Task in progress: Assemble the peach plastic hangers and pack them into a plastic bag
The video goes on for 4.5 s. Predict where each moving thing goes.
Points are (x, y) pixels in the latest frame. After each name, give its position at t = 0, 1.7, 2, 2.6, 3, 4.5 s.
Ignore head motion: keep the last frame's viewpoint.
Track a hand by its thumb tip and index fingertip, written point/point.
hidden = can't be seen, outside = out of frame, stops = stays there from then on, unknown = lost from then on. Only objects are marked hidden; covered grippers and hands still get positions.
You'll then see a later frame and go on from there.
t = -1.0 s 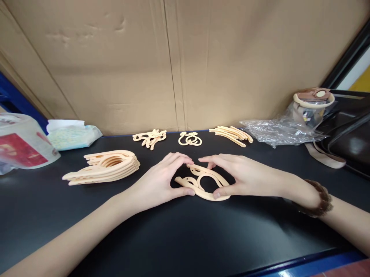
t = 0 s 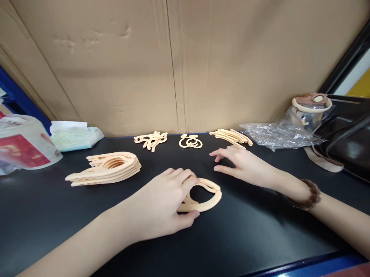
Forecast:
assembled peach folding hanger: (201, 196) (103, 199) stops
peach hanger end piece: hidden hidden hidden (181, 161) (190, 193) (179, 198)
peach hanger end piece: hidden hidden hidden (200, 164) (212, 199) (198, 215)
left hand: (194, 210)/(200, 192) (162, 139)/(155, 140) (159, 138)/(153, 142) (191, 145)/(189, 155) (205, 171)/(202, 179) (171, 131)/(168, 137)
right hand: (215, 168)/(210, 158) (214, 178)/(209, 170) (215, 178)/(209, 170) (230, 153)/(229, 144) (229, 151)/(230, 144) (217, 167)/(221, 172)

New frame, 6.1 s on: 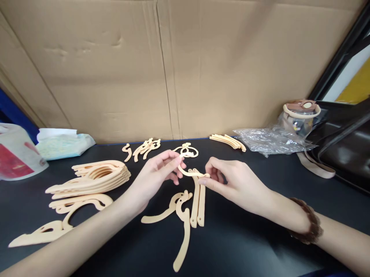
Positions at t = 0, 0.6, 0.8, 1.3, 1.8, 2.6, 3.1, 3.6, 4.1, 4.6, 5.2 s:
peach hanger hook: (187, 171) (196, 174) (213, 152) (201, 165) (201, 165) (207, 154) (208, 155) (209, 155) (211, 160) (204, 169) (204, 175)
peach hanger arm: (195, 199) (195, 199) (195, 199) (191, 202) (194, 197) (192, 208) (195, 216) (198, 213) (189, 205) (186, 203) (195, 205)
peach hanger end piece: (186, 234) (186, 234) (186, 234) (186, 234) (174, 239) (165, 206) (161, 189) stops
left hand: (185, 159)/(184, 165) (184, 175)/(186, 171) (190, 196)/(200, 184) (178, 198)/(198, 202) (195, 206)/(197, 209) (198, 211)/(202, 205) (203, 221)/(206, 214) (195, 215)/(199, 219) (186, 210)/(192, 208) (194, 201)/(195, 201) (198, 205)/(194, 211)
right hand: (198, 180)/(211, 184) (201, 180)/(207, 196) (210, 157)/(216, 172) (203, 175)/(209, 182) (203, 175)/(212, 182) (207, 163)/(210, 172) (206, 160)/(208, 170) (208, 160)/(213, 168) (204, 171)/(210, 164) (202, 183)/(198, 169) (200, 195)/(205, 181)

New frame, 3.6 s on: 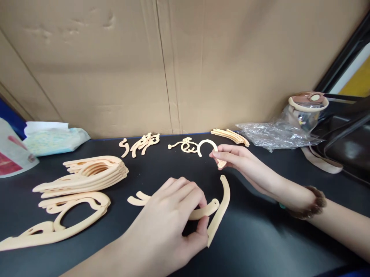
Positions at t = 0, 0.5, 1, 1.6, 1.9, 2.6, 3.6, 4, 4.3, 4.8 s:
peach hanger hook: (213, 150) (215, 154) (208, 164) (208, 171) (211, 161) (195, 151) (203, 160) (204, 163) (204, 162) (204, 160)
peach hanger arm: (202, 212) (192, 204) (189, 202) (198, 203) (189, 190) (179, 179) (180, 199) (180, 203) stops
peach hanger arm: (222, 209) (222, 209) (222, 209) (222, 209) (222, 209) (223, 183) (207, 179) (208, 182) (208, 181) (208, 186)
left hand: (199, 214)/(203, 218) (189, 210)/(196, 207) (198, 199)/(198, 200) (201, 203)/(197, 210) (194, 189)/(198, 177) (186, 177)/(190, 165) (198, 180)/(198, 182) (199, 182)/(198, 186) stops
right hand: (212, 154)/(218, 163) (209, 167)/(215, 159) (207, 180)/(201, 165) (204, 193)/(210, 178) (205, 172)/(211, 169) (220, 181)/(210, 177) (210, 183)/(202, 184) (209, 185)/(203, 188) (211, 184)/(208, 190) (210, 187)/(203, 189)

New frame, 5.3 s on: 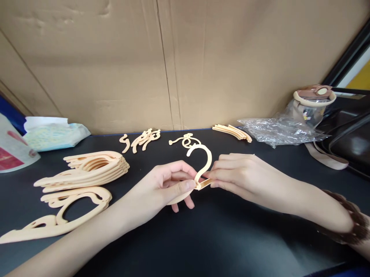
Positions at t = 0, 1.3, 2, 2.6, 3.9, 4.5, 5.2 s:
peach hanger hook: (206, 161) (199, 155) (208, 164) (208, 163) (205, 164) (206, 163) (214, 121)
peach hanger arm: (181, 197) (178, 193) (180, 207) (178, 203) (179, 203) (178, 201) (193, 159)
peach hanger arm: (209, 182) (210, 183) (214, 183) (212, 184) (214, 189) (213, 187) (223, 146)
left hand: (201, 183)/(198, 186) (199, 174)/(195, 179) (206, 185)/(199, 192) (205, 184)/(209, 179) (203, 187)/(200, 189) (203, 183)/(201, 186) (183, 169)/(195, 158)
right hand: (211, 184)/(205, 185) (207, 178)/(211, 184) (206, 191)/(213, 187) (206, 194)/(210, 188) (202, 199)/(220, 198) (198, 192)/(220, 197) (216, 147)/(218, 152)

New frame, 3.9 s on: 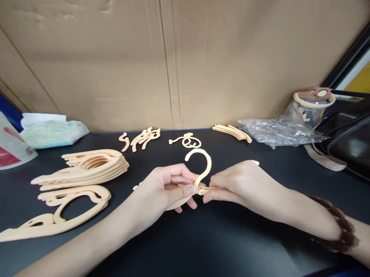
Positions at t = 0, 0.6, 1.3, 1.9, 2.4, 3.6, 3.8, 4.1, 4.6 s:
peach hanger hook: (206, 163) (207, 162) (215, 121) (227, 121) (228, 120) (227, 122) (227, 121) (232, 122) (245, 129)
peach hanger arm: (179, 202) (178, 201) (194, 159) (198, 159) (199, 159) (199, 160) (198, 159) (200, 158) (199, 171)
peach hanger arm: (215, 189) (214, 186) (224, 146) (231, 154) (233, 155) (233, 157) (230, 154) (231, 157) (269, 177)
left hand: (204, 186)/(200, 189) (204, 183)/(202, 185) (184, 168)/(195, 158) (184, 167)/(192, 158) (183, 165)/(189, 159) (182, 167)/(189, 160) (182, 165)/(189, 159) (180, 167)/(189, 160) (189, 176)/(201, 170)
right hand: (203, 198)/(221, 198) (199, 191)/(220, 197) (217, 147)/(219, 152) (219, 142)/(221, 151) (219, 144)/(224, 151) (219, 141)/(224, 149) (220, 140)/(221, 142) (231, 139)/(237, 118) (207, 172)/(197, 163)

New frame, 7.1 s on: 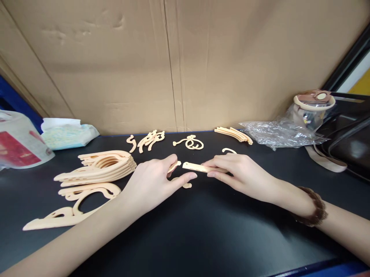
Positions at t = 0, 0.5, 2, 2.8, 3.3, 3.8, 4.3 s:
peach hanger hook: (231, 151) (238, 140) (240, 143) (230, 147) (229, 150) stops
peach hanger arm: (201, 168) (203, 173) (202, 178) (202, 177) (201, 180) (201, 180) (202, 177)
peach hanger arm: hidden (275, 177) (258, 169) (262, 172) (268, 179) (274, 182) (273, 180)
peach hanger end piece: (173, 167) (177, 173) (181, 178) (175, 182) (175, 184) (175, 184) (179, 179)
left hand: (195, 173)/(168, 175) (192, 174)/(177, 183) (193, 185)/(174, 187) (196, 182)/(172, 189) (197, 183)/(170, 194) (198, 183)/(169, 193) (190, 180)/(172, 187)
right hand: (209, 173)/(201, 171) (210, 175)/(200, 171) (209, 180)/(210, 181) (208, 180)/(207, 180) (210, 181)/(203, 185) (213, 183)/(206, 187) (211, 179)/(198, 181)

